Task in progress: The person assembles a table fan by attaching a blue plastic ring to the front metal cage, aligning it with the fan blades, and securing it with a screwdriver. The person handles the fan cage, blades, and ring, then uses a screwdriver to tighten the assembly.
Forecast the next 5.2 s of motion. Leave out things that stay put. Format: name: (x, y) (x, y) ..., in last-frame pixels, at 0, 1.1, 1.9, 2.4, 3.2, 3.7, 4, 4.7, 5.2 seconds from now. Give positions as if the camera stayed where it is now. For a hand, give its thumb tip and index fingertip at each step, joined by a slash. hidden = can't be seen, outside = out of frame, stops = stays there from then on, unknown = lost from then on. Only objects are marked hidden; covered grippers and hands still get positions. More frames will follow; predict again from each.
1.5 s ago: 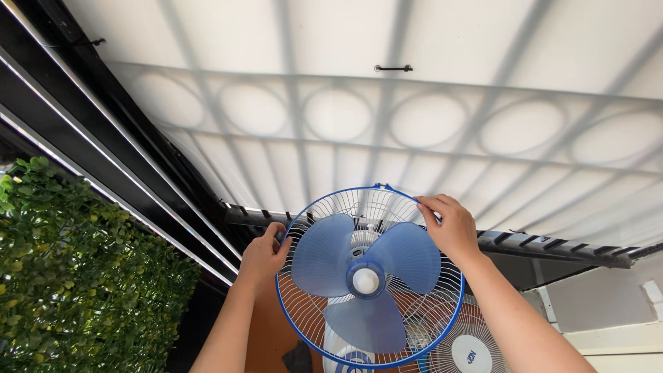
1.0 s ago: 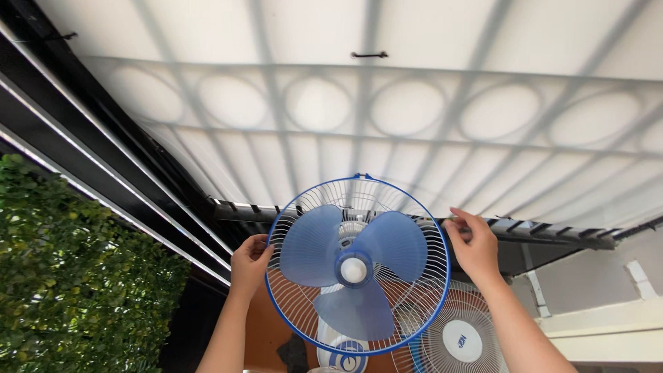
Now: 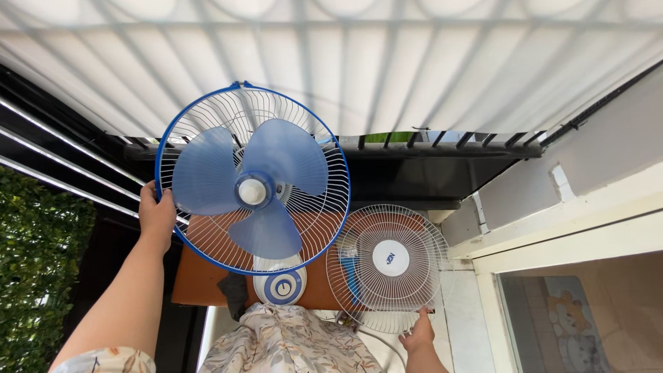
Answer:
white wire front fan cage: (390, 259) (430, 231) (368, 208) (269, 189) (238, 191) (241, 193) (242, 194) (240, 196) (214, 195)
blue plastic ring: (253, 179) (253, 190) (259, 188) (268, 184) (265, 178) (268, 179) (267, 181) stops
table fan with blue blades: (252, 192) (252, 193) (261, 189) (265, 189) (255, 187) stops
left hand: (168, 189)/(161, 182) (153, 199)/(148, 188) (165, 195)/(157, 186) (161, 193)/(160, 183) stops
right hand: (426, 301)/(420, 316) (538, 265)/(520, 268) (461, 204)/(464, 205) (381, 131)/(383, 137) (353, 125)/(349, 127) (348, 125)/(346, 125) (350, 125)/(346, 126) (346, 118)/(341, 129) (327, 110)/(326, 115)

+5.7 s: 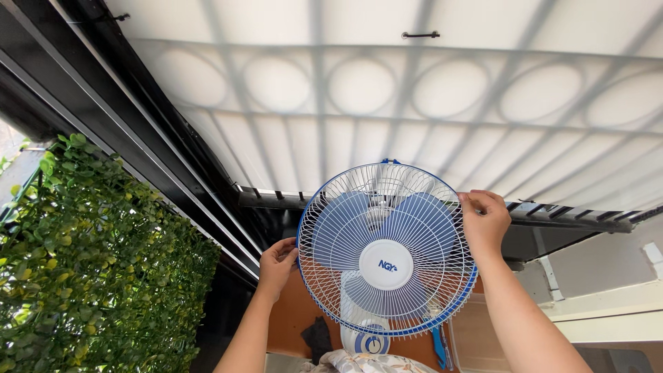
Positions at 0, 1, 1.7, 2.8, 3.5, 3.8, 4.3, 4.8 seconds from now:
left hand: (297, 248)/(299, 239) (336, 241)/(295, 228) (318, 215)/(308, 221) (338, 183)/(338, 187) (350, 177)/(344, 190) (350, 182)/(345, 191) (346, 175)/(341, 182) (307, 211)/(311, 206)
right hand: (462, 197)/(463, 194) (457, 198)/(453, 192) (440, 184)/(441, 189) (423, 175)/(429, 184) (414, 176)/(418, 181) (413, 176)/(417, 180) (421, 177)/(417, 172) (446, 192)/(443, 183)

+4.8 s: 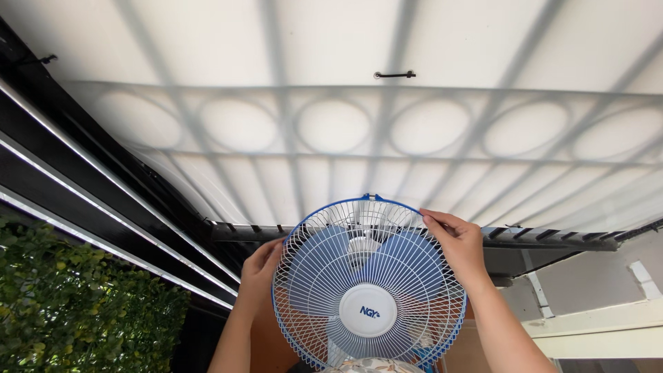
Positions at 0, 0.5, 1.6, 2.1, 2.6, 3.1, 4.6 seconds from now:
white wire front fan cage: (368, 307) (366, 303) (365, 288) (368, 286) (360, 285) (354, 282) (350, 287)
blue plastic ring: (369, 288) (366, 285) (366, 270) (369, 266) (365, 266) (366, 262) (360, 277)
table fan with blue blades: (365, 298) (364, 294) (364, 283) (367, 282) (362, 281) (360, 279) (354, 285)
left hand: (281, 247)/(287, 240) (286, 318)/(272, 283) (293, 329)/(286, 312) (295, 334)/(290, 316) (311, 340)/(289, 315) (311, 337)/(294, 312) (302, 339)/(283, 320)
right hand: (426, 220)/(423, 210) (462, 265)/(459, 254) (450, 328)/(452, 310) (441, 345)/(443, 324) (459, 358)/(462, 369) outside/(434, 370) (469, 326)/(476, 317)

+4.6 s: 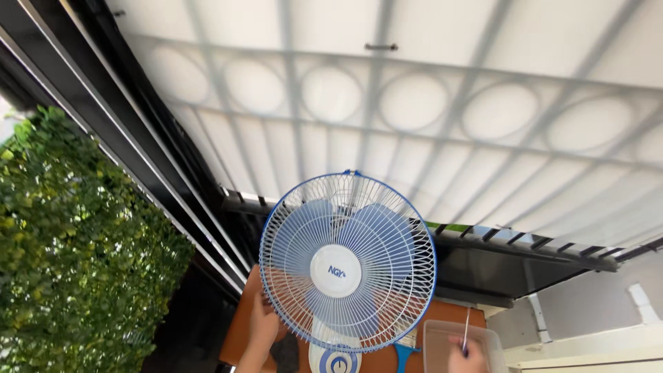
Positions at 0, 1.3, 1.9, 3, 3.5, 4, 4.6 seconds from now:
white wire front fan cage: (337, 269) (324, 268) (333, 287) (344, 333) (333, 345) (334, 355) (333, 364)
blue plastic ring: (348, 262) (334, 256) (344, 267) (354, 310) (354, 325) (348, 334) (345, 341)
table fan with blue blades: (341, 268) (326, 261) (337, 273) (350, 311) (345, 327) (342, 333) (341, 341)
blue-handled screwdriver: (465, 337) (382, 177) (406, 199) (436, 248) (428, 275) (421, 272) (426, 286)
left hand: (283, 306)/(270, 287) (279, 219)/(266, 202) (344, 223)/(337, 187) (348, 285)/(336, 235) (333, 301)/(327, 250) (329, 301)/(319, 260) (334, 304)/(334, 258)
right hand: (449, 332)/(458, 326) (354, 186)/(381, 195) (374, 211)/(401, 214) (423, 249)/(417, 237) (401, 274)/(411, 285) (419, 277)/(410, 263) (419, 288)/(417, 279)

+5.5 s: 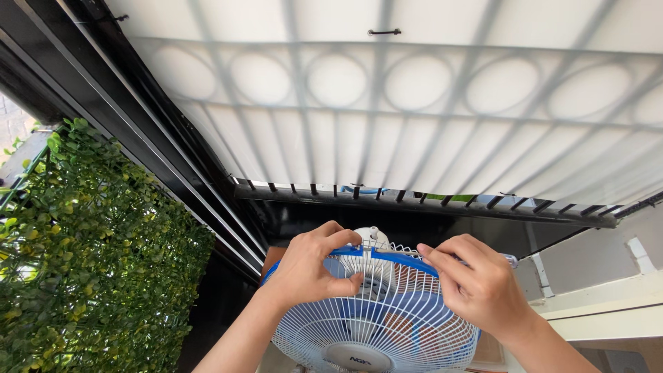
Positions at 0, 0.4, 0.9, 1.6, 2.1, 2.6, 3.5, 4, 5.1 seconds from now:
white wire front fan cage: (363, 333) (362, 327) (363, 315) (363, 307) (365, 307) stops
blue plastic ring: (372, 313) (372, 308) (371, 298) (371, 291) (373, 291) stops
table fan with blue blades: (368, 313) (368, 308) (368, 298) (367, 292) (369, 292) stops
blue-handled screwdriver: (456, 257) (429, 251) (430, 243) (439, 244) (436, 240) (435, 236) (443, 240) (450, 228) (452, 245)
left hand: (357, 282)/(356, 245) (362, 275)/(357, 238) (367, 266)/(359, 233) (369, 257)/(364, 224) (371, 257)/(366, 223) (374, 259)/(371, 223) (375, 261)/(372, 223) (376, 262)/(373, 226) (370, 259)/(366, 225)
right hand: (437, 261)/(423, 244) (428, 255)/(418, 247) (432, 249)/(428, 238) (438, 254)/(434, 247) (438, 245)/(439, 244) (441, 243)/(427, 232) (443, 250)/(440, 242) (451, 239)/(440, 213) (458, 253)/(457, 237)

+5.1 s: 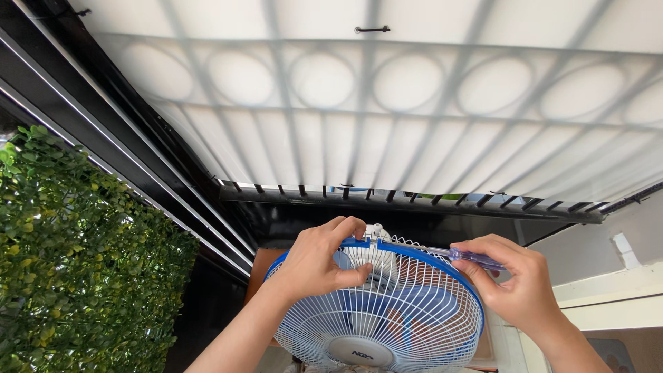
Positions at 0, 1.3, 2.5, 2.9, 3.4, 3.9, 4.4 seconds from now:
right hand: (458, 263)/(456, 246) (460, 254)/(458, 260) (463, 249)/(458, 235) (456, 275)/(458, 260) (454, 251)/(456, 256) (458, 250)/(458, 239) (453, 262)/(457, 252)

